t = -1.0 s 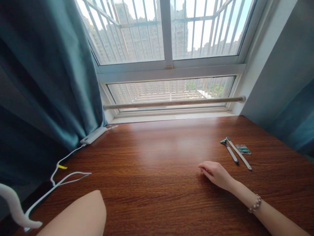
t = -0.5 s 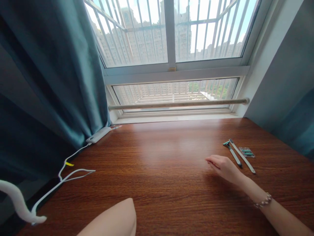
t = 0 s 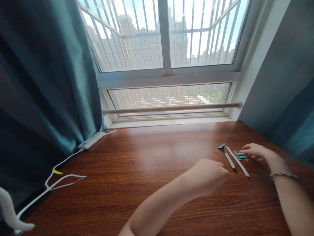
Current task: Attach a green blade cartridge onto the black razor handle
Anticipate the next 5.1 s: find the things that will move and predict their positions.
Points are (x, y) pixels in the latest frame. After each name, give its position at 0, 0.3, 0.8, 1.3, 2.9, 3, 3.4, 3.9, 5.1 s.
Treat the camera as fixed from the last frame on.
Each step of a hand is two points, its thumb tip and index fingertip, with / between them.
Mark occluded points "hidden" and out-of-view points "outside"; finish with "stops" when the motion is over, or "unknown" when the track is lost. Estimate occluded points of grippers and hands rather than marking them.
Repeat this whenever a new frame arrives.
black and silver razor handle: (229, 159) (228, 157) (227, 156) (223, 155) (196, 155) (186, 157) (164, 156) (164, 156) (168, 155)
white toothbrush: (237, 161) (237, 161) (234, 160) (228, 157) (202, 162) (190, 164) (169, 160) (169, 160) (175, 157)
clear pack of blade cartridges: (241, 156) (241, 155) (234, 152) (227, 150) hidden (210, 156) (187, 158) (186, 156) (186, 154)
green blade cartridge: (221, 147) (221, 146) (220, 146) (215, 147) (193, 147) (184, 149) (163, 148) (163, 147) (166, 147)
left hand: (220, 179)/(219, 181) (238, 174)/(241, 171) (236, 172)/(236, 170) (236, 171)/(238, 167) (210, 175)/(205, 168) (194, 176)/(193, 170) (172, 175)/(174, 166) (172, 176)/(174, 165) (168, 169)/(173, 163)
right hand: (240, 150)/(243, 150) (238, 154)/(240, 153) (232, 156)/(232, 152) (226, 155)/(226, 153) unknown

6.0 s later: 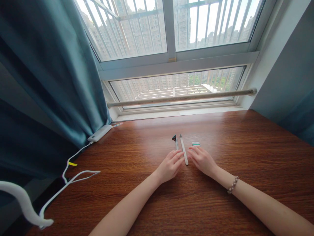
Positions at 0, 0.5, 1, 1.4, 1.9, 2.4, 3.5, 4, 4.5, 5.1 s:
green blade cartridge: (174, 137) (174, 137) (174, 137) (174, 137) (174, 137) (174, 137) (174, 137) (174, 137) (174, 138) (168, 132)
left hand: (181, 166)/(187, 160) (186, 174)/(190, 173) (186, 175)/(190, 173) (186, 174)/(189, 172) (186, 175)/(190, 172) (186, 174)/(191, 172) (194, 192)/(198, 178) (181, 170)/(187, 164) (176, 149)/(178, 148) (172, 142)/(176, 141)
right hand: (191, 156)/(187, 153) (196, 152)/(192, 150) (204, 146)/(198, 146) (198, 147)/(199, 139) (201, 148)/(199, 138) (201, 148)/(198, 139) (184, 184)/(185, 197) (186, 173)/(186, 179) (179, 158)/(178, 152) (180, 158)/(176, 151)

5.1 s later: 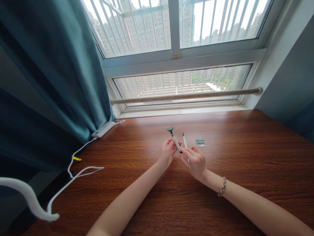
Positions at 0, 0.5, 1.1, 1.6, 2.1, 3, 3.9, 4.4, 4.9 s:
black and silver razor handle: (177, 142) (182, 145) (182, 154) (182, 155) (182, 155) (176, 150) (176, 147) (177, 144) (181, 148)
white toothbrush: (185, 144) (185, 144) (185, 144) (185, 144) (185, 144) (185, 144) (185, 145) (198, 146) (196, 142)
green blade cartridge: (170, 129) (187, 139) (189, 143) (190, 144) (191, 142) (198, 141) (196, 145) (194, 148) (194, 148)
left hand: (174, 140)/(178, 139) (185, 147)/(184, 148) (184, 146)/(189, 156) (184, 147)/(188, 157) (184, 147)/(186, 158) (176, 142)/(184, 146) (176, 142)/(179, 146) (178, 146)/(180, 146) (183, 150)/(185, 149)
right hand: (182, 155)/(179, 148) (192, 141)/(187, 135) (192, 148)/(187, 140) (193, 149)/(187, 140) (194, 147)/(190, 138) (198, 145)/(198, 139) (189, 155)/(188, 154) (203, 151)/(205, 154) (203, 151)/(208, 156)

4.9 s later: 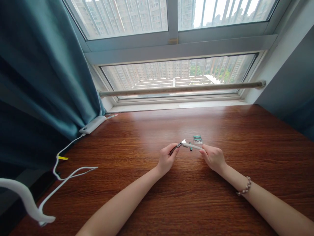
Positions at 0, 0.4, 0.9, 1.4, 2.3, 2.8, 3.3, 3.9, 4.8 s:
black and silver razor handle: (177, 147) (179, 150) (178, 149) (175, 145) (177, 154) (175, 151) stops

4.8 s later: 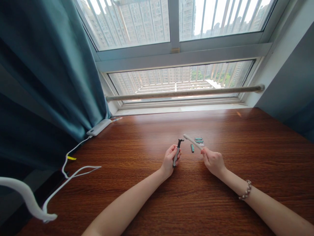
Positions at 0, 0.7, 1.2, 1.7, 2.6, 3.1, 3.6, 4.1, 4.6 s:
black and silver razor handle: (177, 153) (178, 148) (176, 146) (176, 146) (178, 153) stops

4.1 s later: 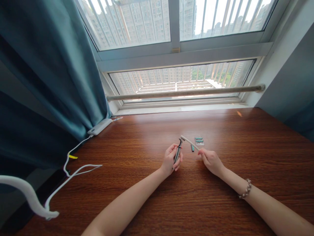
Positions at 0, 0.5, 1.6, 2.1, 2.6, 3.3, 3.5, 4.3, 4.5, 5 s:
black and silver razor handle: (178, 153) (179, 153) (181, 149) (171, 140) (169, 141) (169, 143) (168, 143) (165, 146) stops
white toothbrush: (193, 144) (194, 146) (195, 144) (202, 137) (200, 138) (198, 140) (198, 139) (192, 149) (183, 163) (171, 157)
left hand: (177, 147)/(181, 148) (178, 147)/(183, 149) (182, 152)/(185, 149) (172, 142)/(172, 139) (169, 142)/(168, 140) (169, 144)/(167, 143) (169, 144)/(167, 142) (184, 150)/(183, 145) (182, 150)/(187, 157) (176, 142)/(176, 147)
right hand: (201, 152)/(199, 156) (202, 152)/(199, 157) (204, 151)/(201, 153) (205, 145)/(204, 147) (204, 146)/(204, 148) (203, 147)/(201, 148) (202, 147)/(201, 148) (198, 156)/(195, 155) (189, 171)/(186, 169) (193, 150)/(191, 139)

